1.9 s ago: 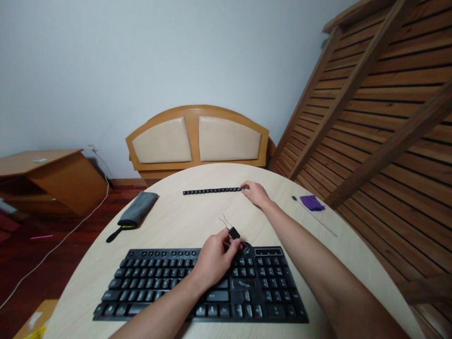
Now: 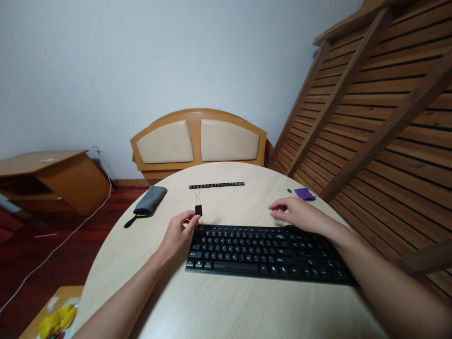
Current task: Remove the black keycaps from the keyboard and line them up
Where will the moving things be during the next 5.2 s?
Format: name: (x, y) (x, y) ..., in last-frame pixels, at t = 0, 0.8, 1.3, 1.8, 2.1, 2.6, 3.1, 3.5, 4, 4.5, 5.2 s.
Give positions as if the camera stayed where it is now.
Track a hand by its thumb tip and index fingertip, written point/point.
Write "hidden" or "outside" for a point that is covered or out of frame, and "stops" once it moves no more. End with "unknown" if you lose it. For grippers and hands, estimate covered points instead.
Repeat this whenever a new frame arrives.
black binder clip: (198, 210) (199, 208) (197, 216) (196, 223) (196, 220) (198, 218) (201, 209) (202, 207) (202, 207) stops
black keycap: hidden (195, 225) (195, 225) hidden hidden hidden (196, 222) (196, 221) (196, 220) (193, 213) (187, 190)
left hand: (200, 216)/(201, 222) (195, 239)/(201, 222) (193, 240)/(198, 227) (194, 239)/(196, 230) (193, 235)/(196, 231) (196, 234)/(196, 233) (196, 227)/(196, 225) (195, 225)/(195, 220) (197, 225)/(199, 223) (193, 218)/(194, 216) (186, 193)/(187, 190)
right hand: (271, 213)/(269, 213) (196, 211)/(198, 212) (195, 220)/(198, 219) (195, 228)/(196, 226) (196, 224)/(200, 227) (197, 222)/(200, 225) (199, 211)/(201, 219) (199, 209)/(202, 216) stops

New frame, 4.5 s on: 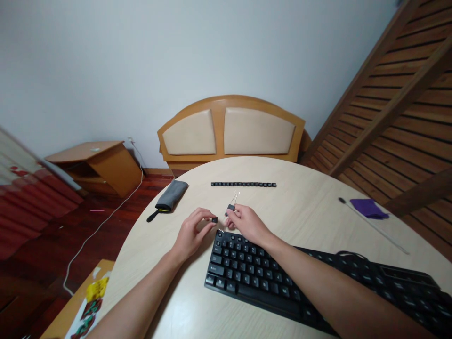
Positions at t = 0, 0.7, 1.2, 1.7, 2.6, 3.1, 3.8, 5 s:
black binder clip: (230, 209) (229, 210) (228, 211) (227, 212) (225, 228) (224, 233) (228, 221) (233, 208)
black keycap: (215, 219) (208, 187) stops
black keycap: hidden hidden hidden hidden (220, 241) (222, 240) (224, 238) (226, 230)
left hand: (214, 223)/(216, 221) (208, 190)/(209, 187) (208, 189)/(208, 185) (208, 189)/(208, 184) (216, 235)/(222, 230) (221, 244)/(226, 238) (225, 244)/(225, 243) (223, 232)/(228, 229)
right hand: (226, 210)/(225, 219) (225, 212)/(225, 220) (224, 213)/(224, 222) (224, 215)/(223, 222) (225, 233)/(225, 236) (224, 239)/(229, 241) (225, 229)/(226, 234) (225, 212)/(226, 221)

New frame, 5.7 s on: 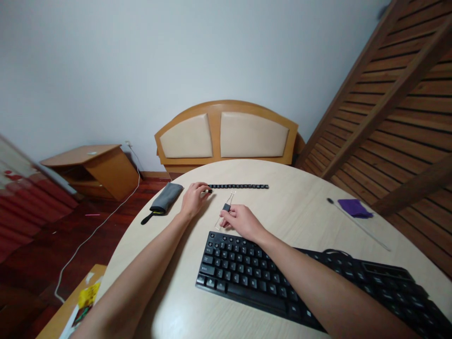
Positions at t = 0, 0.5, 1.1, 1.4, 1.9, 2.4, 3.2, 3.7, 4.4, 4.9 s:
black keyboard: (307, 285) (307, 285) (307, 285) (307, 285) (307, 285) (307, 286) (302, 269) stops
black binder clip: (227, 208) (226, 209) (226, 210) (225, 210) (220, 208) (235, 228) (228, 219) (225, 226) (227, 226) (231, 219)
left hand: (209, 193)/(211, 190) (207, 191)/(209, 189) (206, 191)/(209, 188) (206, 191)/(208, 187) (211, 206)/(213, 199) (218, 233)/(223, 228) (217, 229)/(223, 230) (217, 229)/(221, 230) (218, 227)/(220, 231) (222, 240)/(225, 235)
right hand: (219, 212)/(220, 219) (220, 213)/(219, 220) (219, 213)/(219, 220) (219, 214)/(218, 220) (217, 213)/(218, 220) (229, 232)/(229, 240) (223, 223)/(226, 232) (222, 230)/(228, 241) (223, 231)/(229, 242) (227, 222)/(225, 234)

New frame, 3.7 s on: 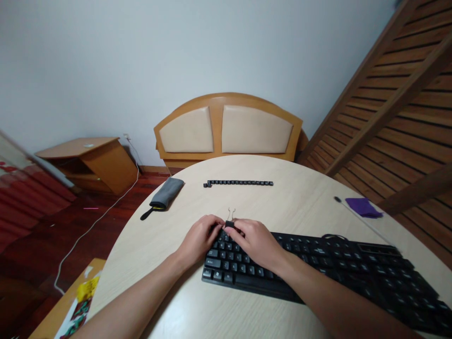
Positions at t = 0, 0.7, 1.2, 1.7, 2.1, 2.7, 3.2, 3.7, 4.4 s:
black binder clip: (230, 224) (231, 224) (236, 217) stops
black keycap: hidden hidden (227, 238) (228, 236) (230, 234) (231, 236) (233, 236) (221, 201) (214, 185)
left hand: (220, 227)/(225, 228) (221, 224)/(224, 229) (226, 239)/(229, 233) (227, 238)/(229, 235) (225, 237)/(226, 227) (226, 237)/(231, 234) (227, 241)/(233, 239) (217, 204)/(219, 200) (213, 187)/(215, 184)
right hand: (226, 228)/(233, 239) (227, 229)/(233, 241) (231, 220)/(229, 232) stops

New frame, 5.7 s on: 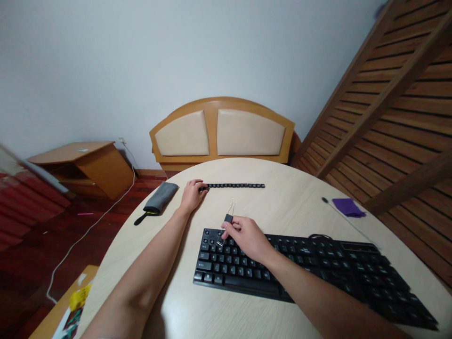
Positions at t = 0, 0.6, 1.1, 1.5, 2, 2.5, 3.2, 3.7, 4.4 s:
black binder clip: (229, 218) (229, 217) (229, 217) (226, 222) (224, 222) (226, 226) (225, 231) (226, 224) (242, 206)
black keycap: hidden hidden hidden hidden hidden hidden hidden (223, 237) (231, 221)
left hand: (206, 191)/(207, 187) (209, 190)/(209, 185) (219, 233)/(219, 229) (214, 237)/(216, 232) (216, 239)/(212, 230) (217, 237)/(211, 231) (214, 237)/(214, 230) (223, 247)/(219, 239) (233, 229)/(227, 224)
right hand: (222, 223)/(222, 233) (223, 221)/(223, 229) (224, 220)/(219, 224) (221, 225)/(226, 235) (221, 226)/(229, 238) (223, 232)/(233, 242) (223, 236)/(228, 244) (225, 229)/(230, 240) (236, 208)/(232, 216)

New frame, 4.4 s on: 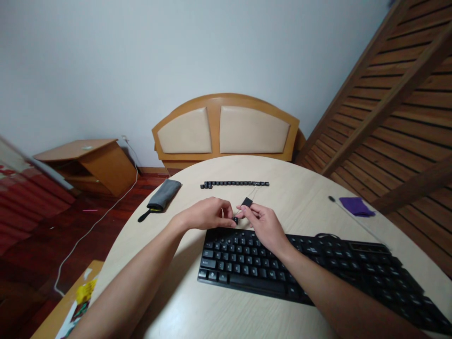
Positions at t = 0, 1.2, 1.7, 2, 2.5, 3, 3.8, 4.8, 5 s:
black binder clip: (246, 203) (253, 199) (254, 199) (253, 200) (250, 200) (250, 201) (250, 201) (241, 214) (240, 216)
black keycap: (235, 219) (240, 214) (224, 186) (214, 188) (213, 188) (212, 187) (211, 187) (215, 186) (215, 186)
left hand: (237, 227)/(231, 222) (241, 217)/(243, 214) (224, 190)/(224, 186) (213, 190)/(215, 187) (213, 191)/(214, 188) (213, 188)/(214, 185) (212, 188)/(214, 184) (226, 237)/(237, 231) (226, 236)/(236, 231)
right hand: (240, 206)/(236, 214) (247, 200)/(242, 209) (248, 198)/(243, 208) (246, 200)/(242, 209) (244, 201)/(240, 211) (243, 201)/(240, 211) (243, 201)/(240, 211) (234, 218)/(232, 220) (234, 221)/(233, 226)

